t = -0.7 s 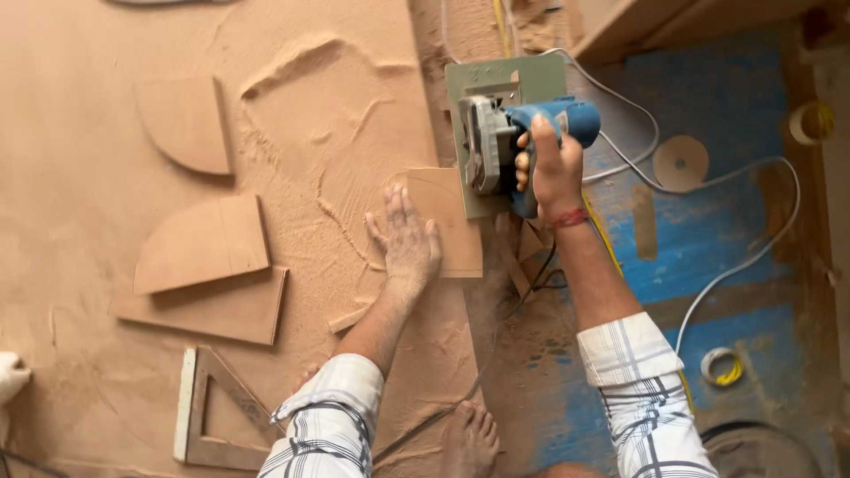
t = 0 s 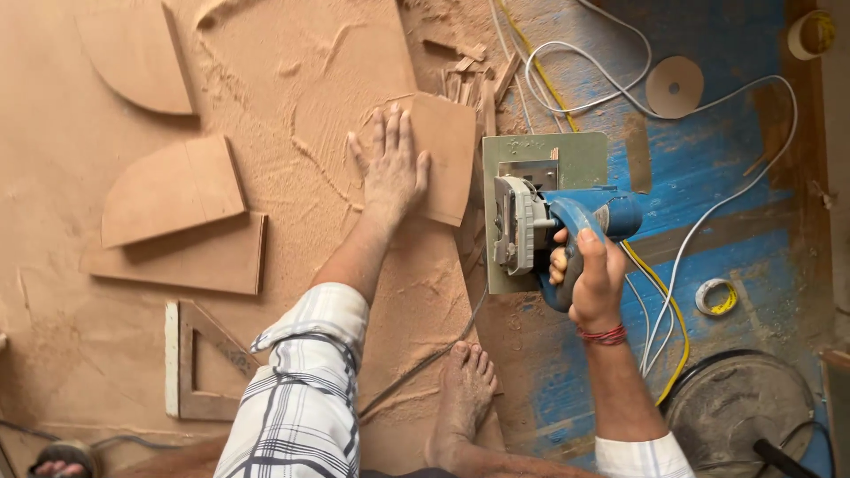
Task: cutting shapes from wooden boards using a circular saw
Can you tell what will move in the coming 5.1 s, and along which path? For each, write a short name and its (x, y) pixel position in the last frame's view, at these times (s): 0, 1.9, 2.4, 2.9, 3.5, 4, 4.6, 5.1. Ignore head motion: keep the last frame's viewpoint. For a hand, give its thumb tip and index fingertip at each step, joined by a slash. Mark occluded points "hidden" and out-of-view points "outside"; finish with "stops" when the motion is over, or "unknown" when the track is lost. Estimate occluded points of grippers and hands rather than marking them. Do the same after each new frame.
blue circular saw with green base plate: (555, 219) (519, 201) (518, 194) (519, 181) (517, 166) (522, 159) (521, 152) (519, 150)
small wooden board with pencilled curve: (425, 158) hidden (440, 170) (435, 168) (429, 166) stops
right hand: (589, 231)/(561, 239) (571, 214)/(543, 229) (569, 206)/(544, 223) (571, 194)/(548, 214) (565, 176)/(547, 194) (562, 165)/(548, 184) (557, 155)/(546, 178) (554, 153)/(545, 174)

